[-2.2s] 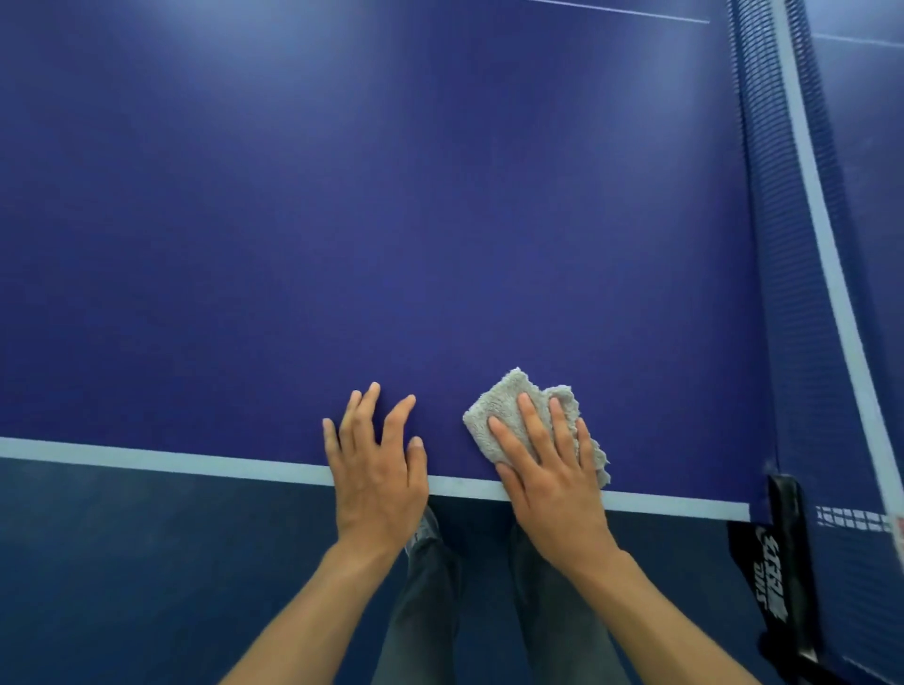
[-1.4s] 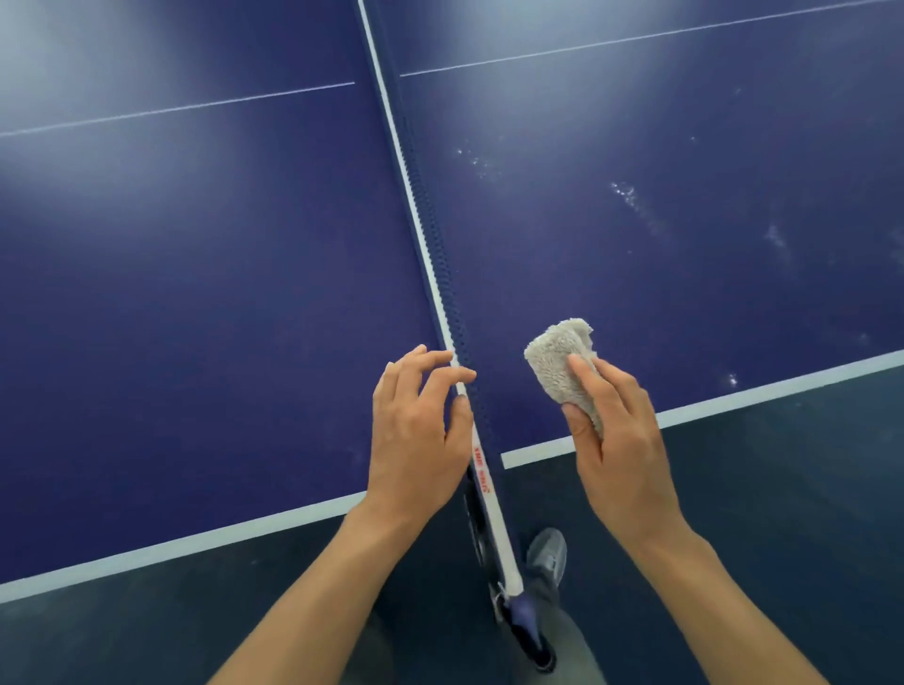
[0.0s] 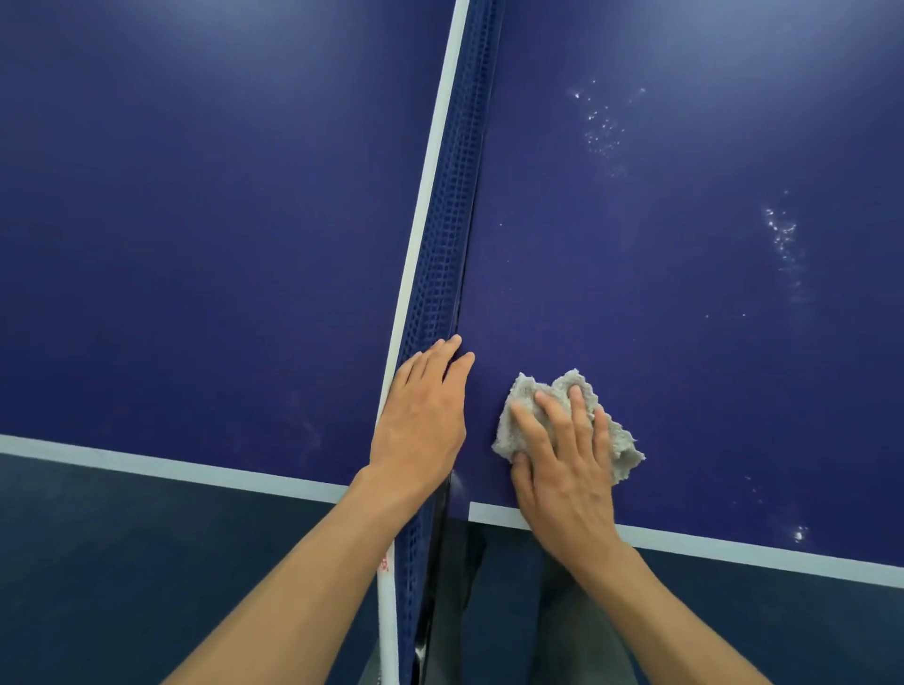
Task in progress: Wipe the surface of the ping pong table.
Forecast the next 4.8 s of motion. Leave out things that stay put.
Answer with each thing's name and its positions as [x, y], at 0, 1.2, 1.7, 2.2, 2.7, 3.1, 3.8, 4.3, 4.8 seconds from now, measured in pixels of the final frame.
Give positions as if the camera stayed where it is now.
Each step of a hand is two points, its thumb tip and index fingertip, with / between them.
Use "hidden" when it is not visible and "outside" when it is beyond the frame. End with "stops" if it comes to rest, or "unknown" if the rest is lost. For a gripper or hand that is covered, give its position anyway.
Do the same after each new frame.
gray cleaning cloth: [562, 427] [640, 359] [573, 332] [538, 331] [546, 213] [608, 223] [636, 86] [644, 35] [633, 29]
left hand: [443, 393]/[464, 343] [451, 302]/[468, 255] [460, 282]/[458, 250] [442, 271]/[460, 241] [444, 265]/[458, 229] [482, 248]/[487, 215] [480, 149]/[482, 118] stops
right hand: [531, 450]/[524, 412] [594, 374]/[596, 330] [533, 361]/[528, 315] [505, 374]/[490, 328] [501, 230]/[506, 189] [565, 250]/[563, 211] [591, 83]/[608, 49] [601, 46]/[610, 13] [597, 52]/[592, 21]

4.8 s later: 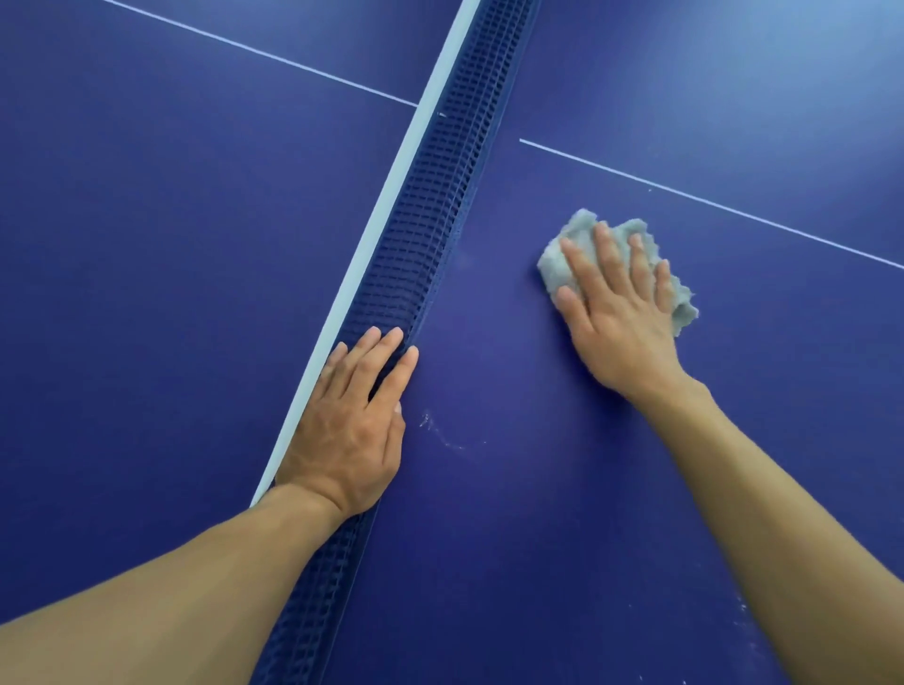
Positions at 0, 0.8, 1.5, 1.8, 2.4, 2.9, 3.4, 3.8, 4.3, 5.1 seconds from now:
gray cleaning cloth: [614, 275] [548, 462] [561, 576] outside outside outside outside outside [700, 635] [675, 586]
left hand: [390, 395]/[403, 346] [384, 394]/[397, 343] [384, 396]/[400, 344] [393, 438]/[410, 379] outside outside outside outside stops
right hand: [567, 290]/[569, 243] [505, 502]/[489, 447] [505, 602]/[509, 537] outside/[334, 674] outside outside outside outside [645, 641]/[658, 571] [618, 601]/[630, 534]

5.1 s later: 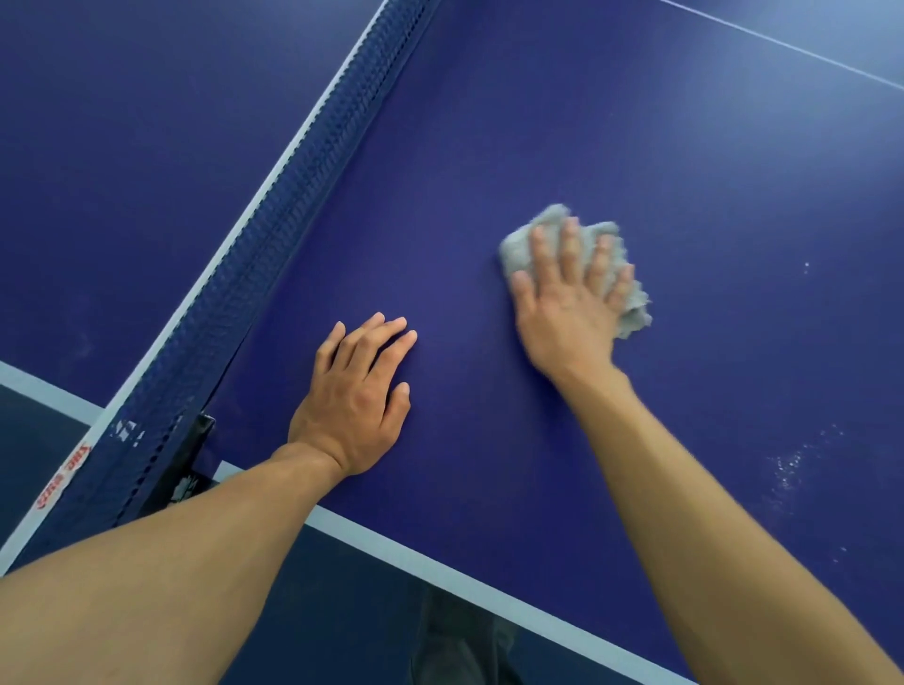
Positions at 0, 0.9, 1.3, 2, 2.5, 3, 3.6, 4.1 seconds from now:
gray cleaning cloth: [573, 271] [502, 422] [478, 392] [614, 311] [645, 243] [605, 110] [638, 83] [745, 102]
left hand: [402, 380]/[404, 333] [384, 372]/[397, 329] [381, 371]/[395, 329] [480, 266]/[482, 236] [537, 174]/[533, 147] [533, 176]/[530, 151] stops
right hand: [523, 277]/[542, 231] [464, 468]/[448, 421] [437, 433]/[431, 381] [569, 338]/[556, 300] [603, 266]/[594, 234] [568, 133]/[560, 102] [600, 104]/[590, 80] [701, 96]/[713, 71]

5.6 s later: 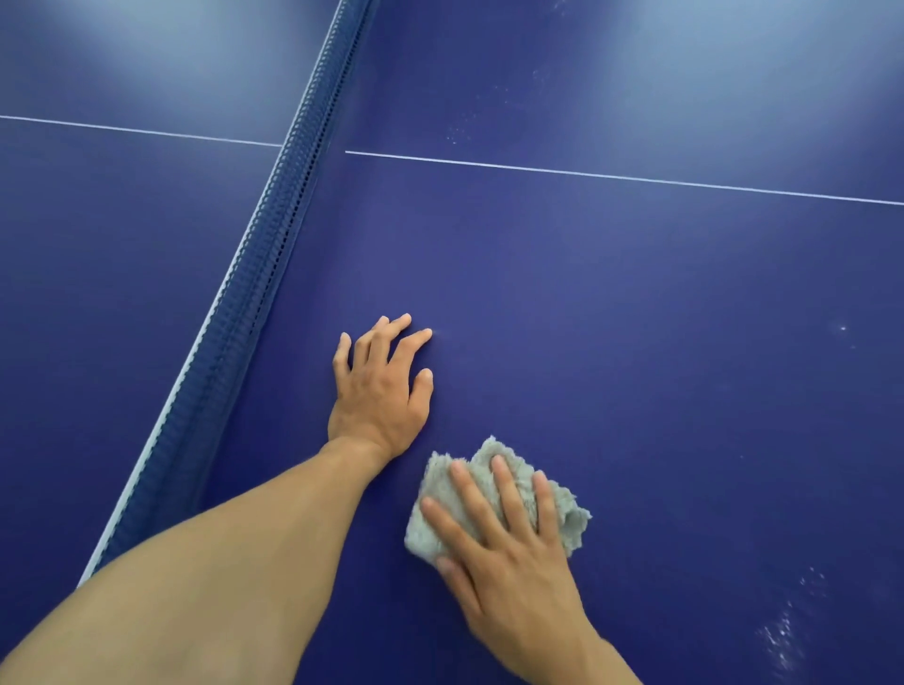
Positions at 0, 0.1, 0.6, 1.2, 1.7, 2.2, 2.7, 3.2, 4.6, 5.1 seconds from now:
gray cleaning cloth: [492, 506] [511, 570] outside [844, 681] outside [638, 670] [720, 551] [792, 585] [878, 338] [845, 246]
left hand: [421, 371]/[419, 337] [418, 375]/[418, 338] [437, 564]/[442, 516] outside outside outside/[474, 682] outside/[479, 680] outside/[478, 681] [633, 392]/[605, 355] [627, 394]/[602, 354]
right hand: [451, 557]/[437, 499] [474, 635]/[452, 570] outside outside/[757, 622] outside outside/[573, 660] [661, 547]/[673, 487] [744, 610]/[717, 535] [819, 325]/[833, 289] [797, 250]/[790, 220]

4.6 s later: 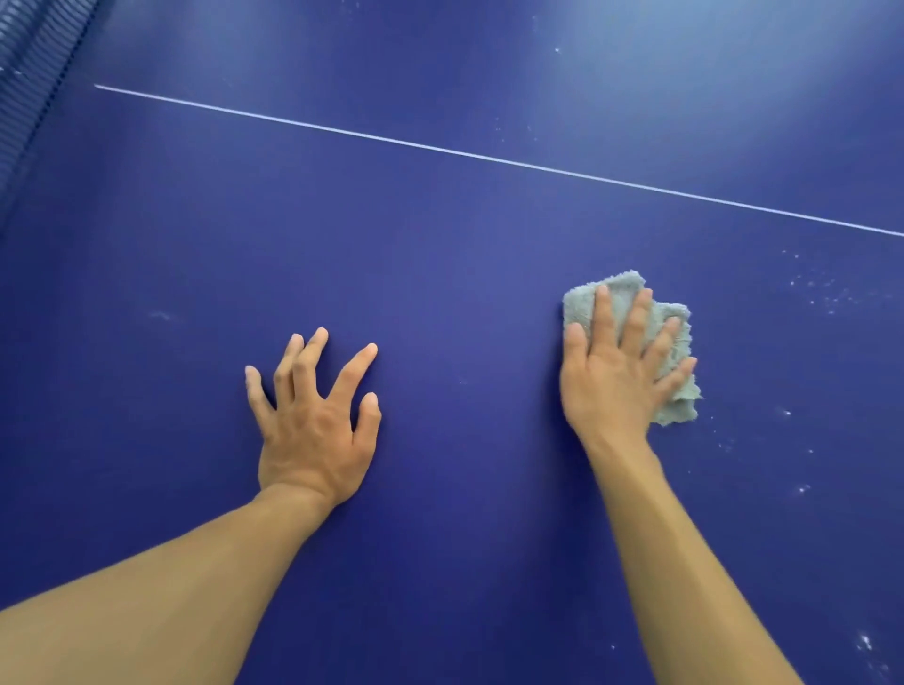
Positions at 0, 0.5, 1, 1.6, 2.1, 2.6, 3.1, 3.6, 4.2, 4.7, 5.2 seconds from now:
gray cleaning cloth: [630, 346] [622, 244] [541, 352] [521, 368] [677, 566] outside outside outside outside outside outside
left hand: [364, 394]/[358, 350] [363, 394]/[356, 349] [364, 394]/[356, 349] [365, 395]/[360, 347] [352, 407]/[354, 353] outside/[452, 638] outside/[452, 645] outside outside/[495, 684] outside/[483, 684] outside/[481, 683]
right hand: [577, 329]/[604, 289] [574, 245]/[583, 209] [500, 391]/[488, 348] [473, 399]/[470, 351] [618, 549]/[639, 493] outside outside outside outside outside outside

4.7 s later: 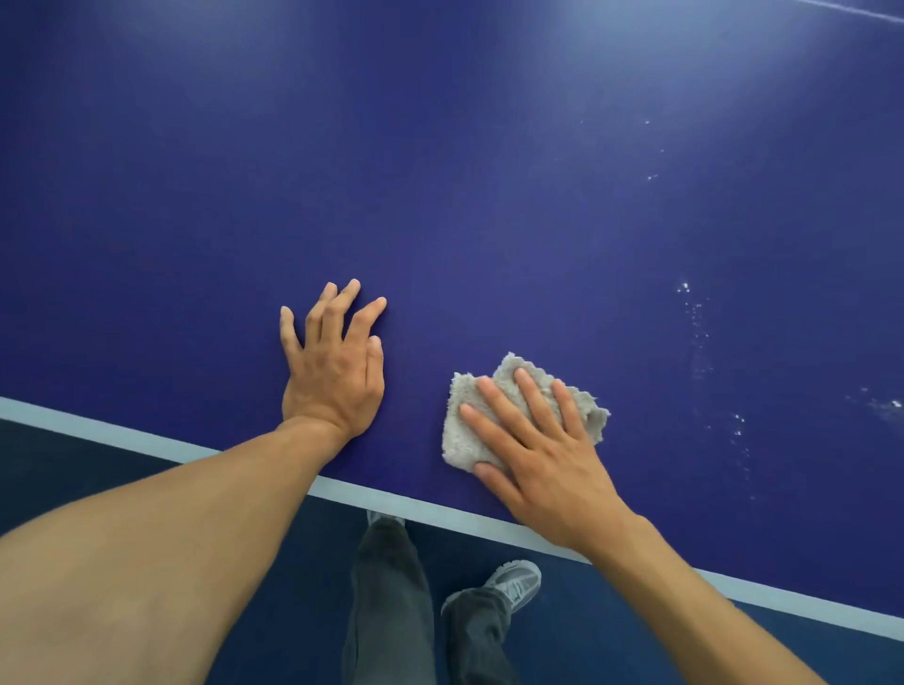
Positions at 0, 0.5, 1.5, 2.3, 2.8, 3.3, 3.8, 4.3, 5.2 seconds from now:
gray cleaning cloth: [520, 415] [489, 329] [639, 197] [646, 56] [686, 31] [694, 24] [613, 57] [623, 32] [530, 209]
left hand: [369, 338]/[371, 303] [372, 340]/[371, 307] [478, 145]/[480, 117] [469, 145]/[467, 126] [470, 145]/[467, 128] [470, 147]/[467, 128] [470, 147]/[467, 128] [469, 147]/[465, 124] [452, 128]/[459, 100]
right hand: [484, 462]/[471, 407] [446, 364]/[445, 313] [595, 217]/[594, 180] [598, 50]/[617, 23] [639, 25]/outside [648, 31]/[658, 2] [573, 87]/[565, 60] [579, 42]/[583, 14] [500, 233]/[483, 208]

